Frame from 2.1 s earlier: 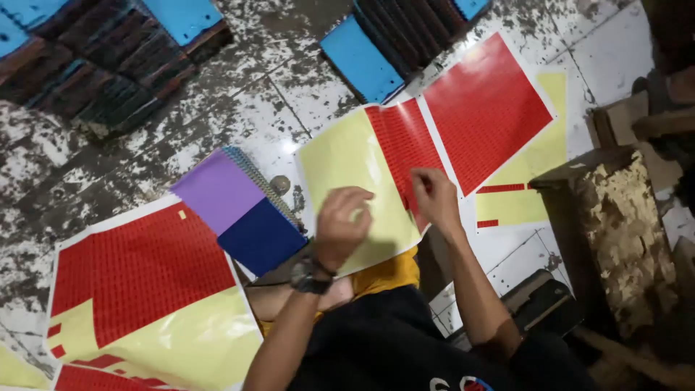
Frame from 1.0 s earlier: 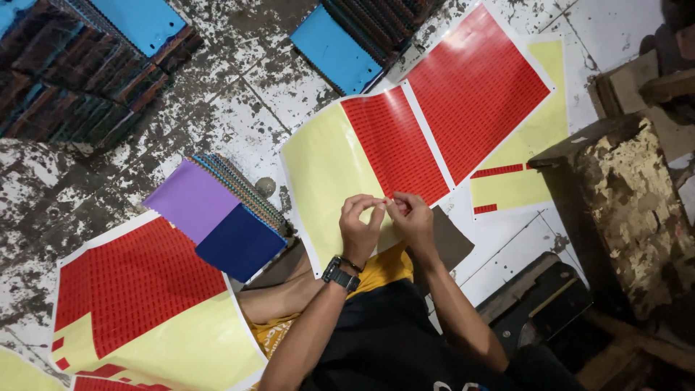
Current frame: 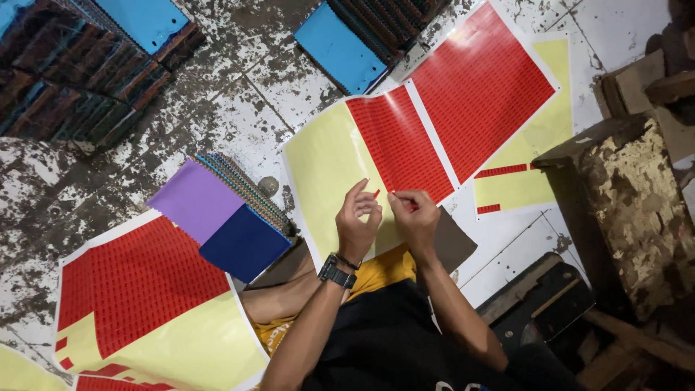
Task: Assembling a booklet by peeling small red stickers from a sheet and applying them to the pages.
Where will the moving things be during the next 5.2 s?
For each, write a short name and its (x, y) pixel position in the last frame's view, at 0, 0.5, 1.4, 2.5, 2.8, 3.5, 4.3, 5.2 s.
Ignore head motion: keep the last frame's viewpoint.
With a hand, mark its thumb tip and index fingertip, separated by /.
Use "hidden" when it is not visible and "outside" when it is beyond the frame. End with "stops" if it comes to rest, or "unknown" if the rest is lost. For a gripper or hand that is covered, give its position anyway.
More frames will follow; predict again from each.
small red sticker: (368, 179) (359, 173) (362, 169) (335, 173) (336, 175) (321, 175) (320, 174) (263, 177)
small red sticker: (376, 194) (367, 184) (365, 173) (344, 176) (345, 178) (333, 176) (334, 176) (281, 199)
small red sticker: hidden (374, 200) (377, 188) (355, 187) (357, 191) (347, 188) (346, 188) hidden
small red sticker: hidden hidden hidden (354, 225) (354, 226) (345, 227) (343, 226) (284, 251)
small red sticker: hidden hidden hidden hidden hidden hidden (389, 177) (304, 187)
left hand: (379, 207)/(363, 181) (376, 205)/(354, 175) (386, 203)/(360, 169) (335, 190)/(332, 173) (336, 192)/(333, 175) (318, 188)/(322, 175) (317, 186)/(320, 174) (249, 205)/(281, 197)
right hand: (387, 198)/(394, 194) (386, 194)/(397, 187) (396, 209)/(392, 194) (388, 183)/(400, 178) (388, 184)/(394, 180) (384, 187)/(393, 179) (387, 178)/(394, 177) (307, 193)/(304, 185)

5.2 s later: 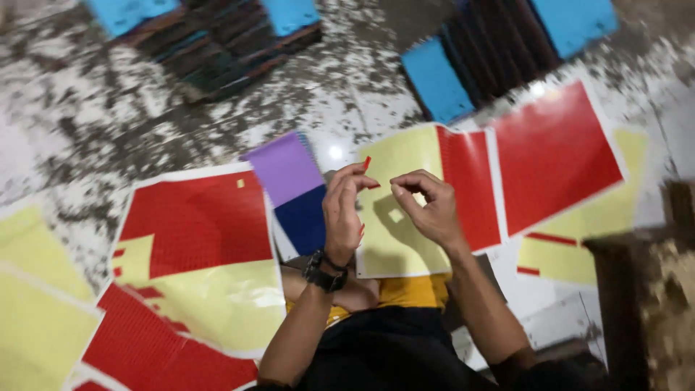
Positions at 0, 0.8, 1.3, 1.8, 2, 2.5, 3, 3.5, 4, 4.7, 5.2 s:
fabric swatch booklet: (293, 195) (293, 195) (309, 196) (309, 195) (305, 194) (302, 196) (307, 195) (312, 192) (305, 193) (307, 195) (312, 193)
small red sticker: (367, 162) hidden hidden hidden (217, 156) (243, 167) (258, 159) (259, 156) hidden hidden hidden
small red sticker: (375, 186) hidden hidden hidden hidden hidden hidden hidden (242, 172) (258, 162) hidden
small red sticker: (392, 182) (266, 168) (259, 160) (260, 155) hidden hidden hidden hidden hidden hidden hidden
left hand: (348, 181)/(373, 184) (258, 192)/(246, 179) (258, 168)/(242, 158) (258, 163)/(237, 151) (236, 175)/(214, 158) (240, 182)/(233, 157) (239, 183)/(235, 160) (252, 179)/(257, 159) (229, 185)/(219, 160) (238, 185)/(244, 168) (249, 177)/(259, 164)
right hand: (393, 189)/(393, 182) (275, 167)/(274, 166) (267, 163)/(266, 162) (270, 154)/(263, 151) (263, 150)/(264, 155) (258, 168)/(256, 163) (268, 164)/(269, 164) (280, 150)/(268, 140) (282, 191)/(277, 182) (267, 162)/(269, 164) (276, 152)/(268, 141)

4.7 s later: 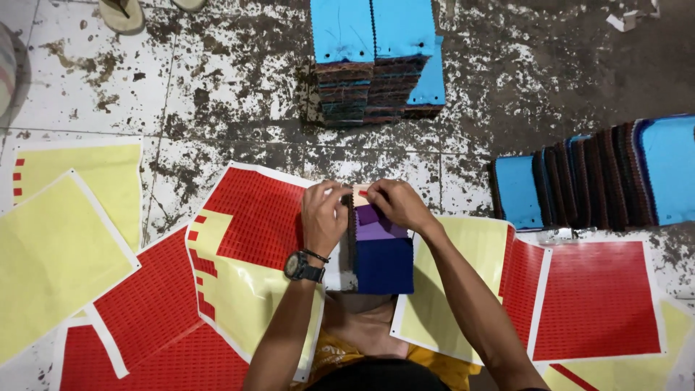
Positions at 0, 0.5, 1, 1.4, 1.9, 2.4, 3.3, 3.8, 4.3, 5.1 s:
small red sticker: hidden hidden (346, 199) (359, 204) (363, 192) hidden hidden hidden hidden hidden
small red sticker: hidden hidden hidden hidden hidden hidden (365, 210) (361, 189) (362, 188) hidden
left hand: (336, 206)/(349, 194) (344, 202)/(358, 195) (334, 200)/(338, 181) (350, 204)/(357, 185) (338, 206)/(350, 196) (345, 207)/(357, 195) (349, 176)/(351, 169) (340, 200)/(351, 194) (347, 200)/(359, 192) (355, 178)/(362, 173)
right hand: (371, 197)/(370, 199) (374, 191)/(372, 179) (375, 228)/(376, 218) (367, 206)/(366, 204) (369, 195)/(369, 197) (378, 187)/(373, 183) (372, 211)/(369, 209) (367, 193)/(367, 194) (380, 190)/(375, 178) (367, 220)/(364, 216)

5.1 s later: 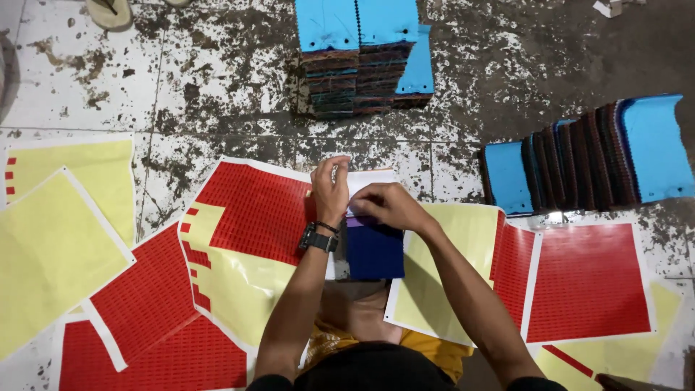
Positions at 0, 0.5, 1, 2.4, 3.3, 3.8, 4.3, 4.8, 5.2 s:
small red sticker: hidden hidden hidden (350, 204) (354, 181) (353, 182) hidden hidden hidden
left hand: (344, 166)/(351, 161) (321, 170)/(323, 162) (335, 185)/(347, 181) (326, 158)/(333, 152) (346, 187)/(346, 174) (350, 184)/(346, 176) (348, 184)/(362, 175) (345, 176)/(348, 192) (339, 175)/(359, 175)
right hand: (355, 207)/(352, 203) (362, 185)/(360, 186) (355, 186)/(356, 184) (356, 203)/(354, 202) (364, 186)/(360, 185) (369, 181)/(366, 177) (371, 190)/(370, 191) (378, 200)/(364, 173) (373, 195)/(368, 183)

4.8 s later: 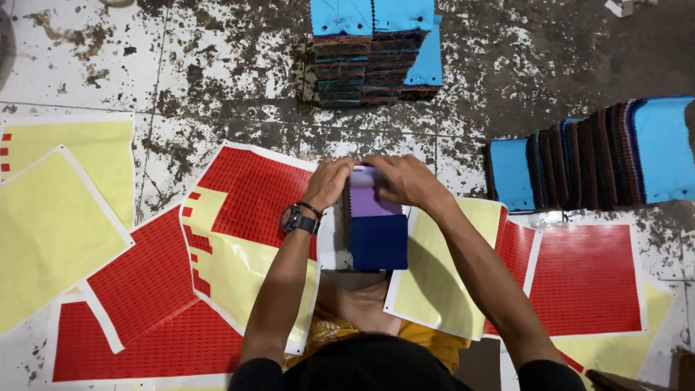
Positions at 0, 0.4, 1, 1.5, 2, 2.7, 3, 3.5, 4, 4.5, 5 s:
fabric swatch booklet: (378, 216) (379, 218) (373, 221) (359, 215) stops
small red sticker: hidden hidden hidden hidden hidden (490, 276) (484, 271) (487, 265) (493, 253) (482, 250) (488, 235)
small red sticker: hidden hidden hidden hidden hidden hidden hidden hidden (491, 275) (478, 263) (489, 251)
left hand: (349, 164)/(351, 181) (343, 164)/(362, 164) (364, 184)/(363, 182) (442, 251)/(453, 244) (476, 289)/(483, 272) (491, 280)/(487, 277) (485, 279)/(483, 272) (481, 278)/(482, 267) (488, 275)/(488, 255) (476, 273)/(477, 251) (486, 269)/(482, 236)
right hand: (381, 191)/(368, 163) (376, 185)/(372, 173) (375, 282)/(382, 261) (498, 262)/(504, 248) (482, 279)/(489, 280) (494, 279)/(490, 278) (485, 275)/(490, 274) (486, 276)/(490, 277) (499, 283)/(490, 279) (484, 269)/(491, 271) (498, 280)/(502, 271)

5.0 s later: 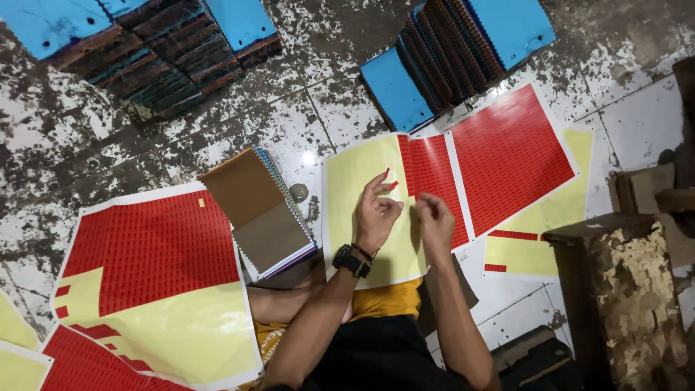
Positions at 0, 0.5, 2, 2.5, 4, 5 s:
small red sticker: (388, 171) (380, 175) (355, 171) (355, 172) (345, 163) (200, 205)
small red sticker: (395, 186) (381, 185) (363, 180) (364, 180) (357, 170) hidden
small red sticker: hidden (386, 198) (371, 195) (373, 195) (369, 184) hidden
small red sticker: hidden hidden (367, 219) (364, 217) (357, 213) (222, 266)
left hand: (399, 206)/(383, 175) (387, 208)/(375, 179) (354, 185)/(352, 177) (354, 184)/(354, 175) (334, 172)/(343, 166) (187, 224)/(222, 220)
right hand: (419, 207)/(421, 195) (411, 195)/(415, 194) (407, 189)/(416, 186) (408, 186)/(413, 183) (360, 223)/(366, 221) (231, 224)/(228, 221)

